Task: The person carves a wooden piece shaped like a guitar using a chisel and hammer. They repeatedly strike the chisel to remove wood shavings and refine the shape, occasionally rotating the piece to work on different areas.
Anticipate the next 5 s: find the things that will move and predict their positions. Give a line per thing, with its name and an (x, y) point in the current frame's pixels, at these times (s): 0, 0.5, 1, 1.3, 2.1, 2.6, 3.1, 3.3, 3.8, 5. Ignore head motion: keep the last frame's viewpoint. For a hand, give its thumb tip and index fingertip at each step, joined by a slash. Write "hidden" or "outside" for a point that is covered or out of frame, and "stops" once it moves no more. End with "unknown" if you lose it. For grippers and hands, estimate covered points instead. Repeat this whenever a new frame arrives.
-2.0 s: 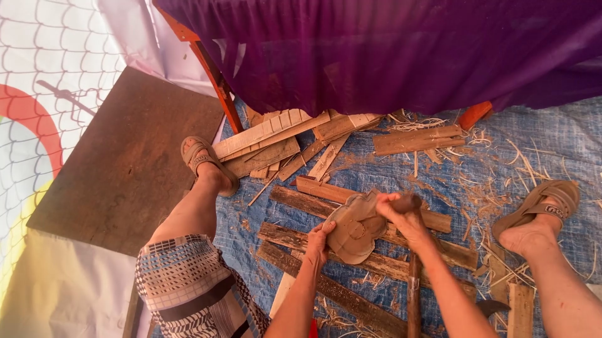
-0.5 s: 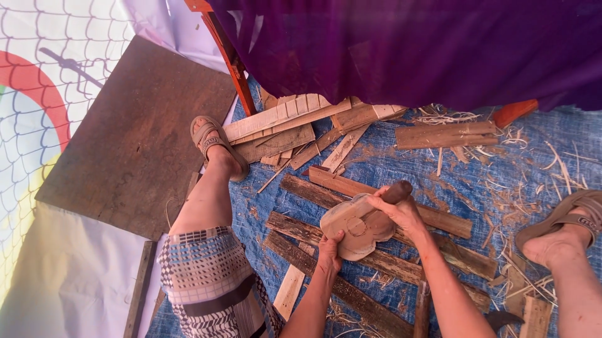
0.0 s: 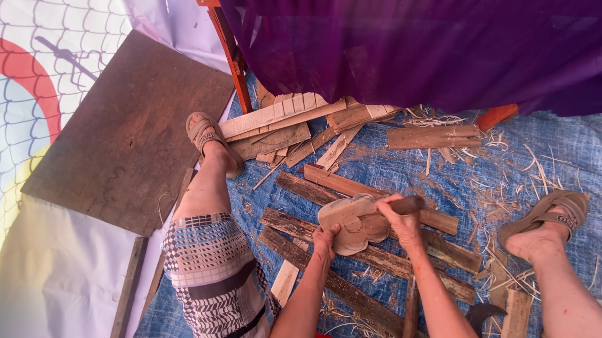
guitar-shaped wooden piece: (355, 223) (357, 225) (357, 228) (359, 228) (362, 226) (362, 225) (361, 224) (361, 224) (359, 226) (388, 245)
dark-handled chisel: (392, 208) (411, 233) (409, 230) (414, 240) (417, 232) (413, 228) (411, 226) (411, 226) (397, 212) (381, 205)
claw hammer: (412, 300) (412, 300) (412, 300) (412, 300) (412, 300) (412, 300) (412, 300) (412, 300) (412, 300) (423, 273)
left hand: (340, 221)/(331, 219) (339, 221)/(330, 217) (341, 222)/(332, 217) (341, 222)/(332, 218) (343, 220)/(333, 214) (343, 220)/(333, 215) (343, 219)/(333, 214) (344, 219)/(334, 214) (345, 222)/(332, 222) (402, 209)/(392, 205)
right hand: (375, 205)/(376, 207) (406, 225)/(409, 223) (396, 219)/(406, 221) (413, 232)/(420, 235) (417, 218)/(425, 224) (411, 216)/(419, 220) (406, 214)/(415, 217) (405, 213)/(413, 217) (382, 206)/(388, 205) (416, 253)/(423, 251)

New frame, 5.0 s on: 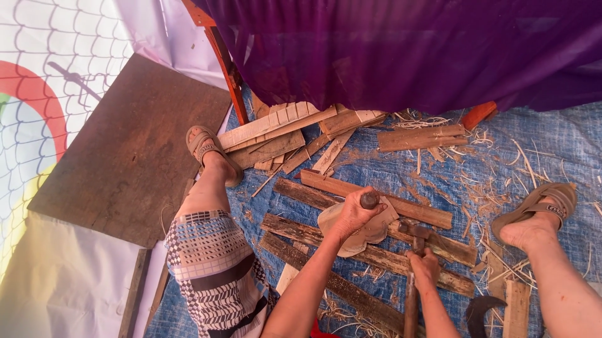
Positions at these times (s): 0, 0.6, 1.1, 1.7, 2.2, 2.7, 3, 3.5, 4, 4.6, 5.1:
claw hammer: (415, 270) (448, 221) (466, 234) (425, 236) (429, 232) (454, 241) (476, 227) (479, 224) (448, 227) (428, 231) (426, 234)
right hand: (408, 251)/(415, 249) (432, 201)/(428, 214) (434, 199)/(442, 222) (386, 217)/(398, 224) (398, 213)/(410, 217) (434, 207)/(437, 209) (458, 196)/(454, 210) (465, 203)/(475, 209) (426, 212)/(434, 221) (401, 211)/(406, 219) (400, 212)/(403, 217)

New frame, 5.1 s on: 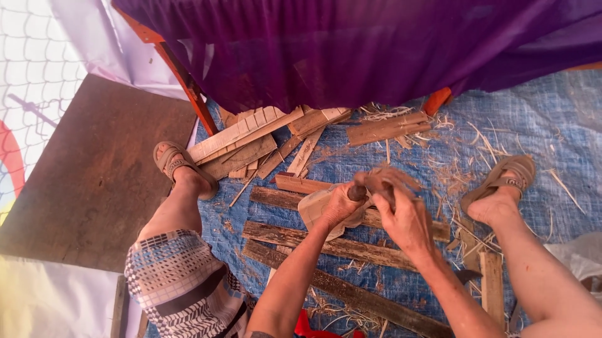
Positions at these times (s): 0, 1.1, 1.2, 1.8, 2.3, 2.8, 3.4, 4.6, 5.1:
guitar-shaped wooden piece: (332, 210) (330, 207) (327, 206) (325, 198) (324, 191) (320, 187) (323, 192) (394, 202) (403, 211)
dark-handled chisel: (355, 194) (352, 200) (352, 200) (353, 193) (371, 187) (371, 191) (372, 185) (423, 234) (417, 245)
claw hammer: (403, 211) (400, 253) stops
left hand: (368, 201)/(361, 197) (309, 218)/(296, 213) (312, 219)/(297, 212) (312, 216)/(300, 214) (309, 212)/(298, 211) (308, 211)/(296, 210) (310, 197)/(302, 199) (325, 175)/(323, 152) (339, 182)/(338, 161)
right hand: (376, 194)/(381, 199) (392, 238)/(403, 247) (386, 216)/(405, 214) (362, 175)/(364, 180) (395, 157)/(400, 166) (390, 162)/(397, 169) (374, 168)/(376, 175) (432, 194)/(436, 189) (454, 187)/(456, 180)

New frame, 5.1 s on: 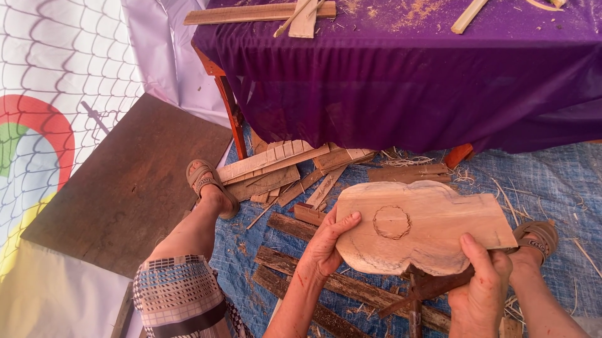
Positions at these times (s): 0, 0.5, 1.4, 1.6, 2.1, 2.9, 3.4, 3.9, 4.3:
guitar-shaped wooden piece: (423, 227) (417, 220) (392, 217) (391, 219) (423, 241) (442, 236) stops
dark-handled chisel: (428, 289) (443, 285) (456, 282) (465, 278) (461, 277) (488, 297) stops
left hand: (359, 215)/(359, 198) (362, 227)/(354, 194) (346, 217)/(341, 196) (343, 214)/(340, 197) (373, 243)/(380, 246) (356, 231)/(396, 256) (356, 231)/(397, 255) (354, 230)/(395, 258) (354, 230)/(395, 253)
right hand: (466, 236)/(468, 229) (461, 234)/(462, 235) (490, 227)/(487, 219) (491, 227)/(498, 222) (462, 236)/(503, 224) (505, 228)/(512, 231) (511, 231)/(520, 239) stops

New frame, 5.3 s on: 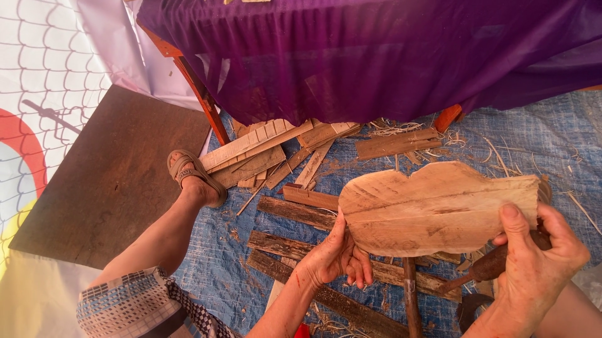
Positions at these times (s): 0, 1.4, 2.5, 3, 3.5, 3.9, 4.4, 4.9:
guitar-shaped wooden piece: (436, 210) (335, 215) (358, 287) stops
dark-handled chisel: (483, 269) (372, 265) (316, 174) (305, 180) (275, 223) (278, 240) (256, 255) (240, 323)
small dark red scrap: (293, 186) (293, 186) (293, 186) (293, 186) (293, 186) (293, 186) (293, 186) (287, 211)
left hand: (340, 213)/(384, 231) (321, 218)/(302, 206) (343, 190)/(334, 176) (335, 184)/(326, 190) (282, 222)/(269, 219) (272, 233)/(260, 223) (260, 242)/(238, 237) (294, 239)/(298, 213)
right hand: (504, 203)/(513, 211) (375, 223)/(387, 217) (385, 201)/(397, 193) (403, 242)/(423, 244) outside outside (546, 337)/outside (530, 235)/(520, 231)

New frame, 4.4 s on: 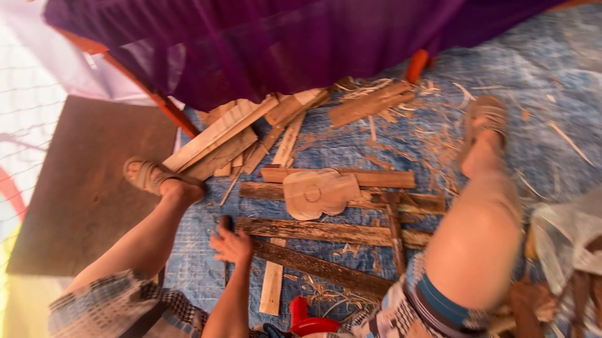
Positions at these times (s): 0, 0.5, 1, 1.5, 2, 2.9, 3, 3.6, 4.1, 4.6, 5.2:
dark-handled chisel: (226, 242) (216, 306) stops
claw hammer: (395, 230) (395, 230) (395, 230) (395, 230) (428, 276) (425, 206) (401, 220) (411, 211) (408, 232) (409, 227) (435, 259)
light-handled chisel: hidden hidden hidden (351, 213) (319, 225) (331, 231) (331, 230) (329, 233) (320, 234) (320, 235) (292, 230)
small dark red scrap: (271, 166) (266, 195) (266, 204) (267, 220) stops
left hand: (243, 229)/(221, 228) (273, 221)/(273, 195) (276, 232)/(283, 216) (368, 235)/(351, 179) (338, 219)/(329, 225) (349, 229)/(340, 231) (349, 229)/(341, 231) (347, 232)/(339, 234) (338, 229)/(328, 233) (338, 226)/(329, 233) (305, 218)/(299, 226)
right hand: (528, 270)/(527, 285) (497, 175)/(487, 173) (508, 172)/(486, 177) (367, 246)/(372, 244) (405, 266)/(429, 267) (383, 242)/(389, 225) (369, 248)/(368, 232) (378, 241)/(380, 233) (386, 255)/(382, 238) (393, 253)/(388, 237) (407, 278)/(404, 262)

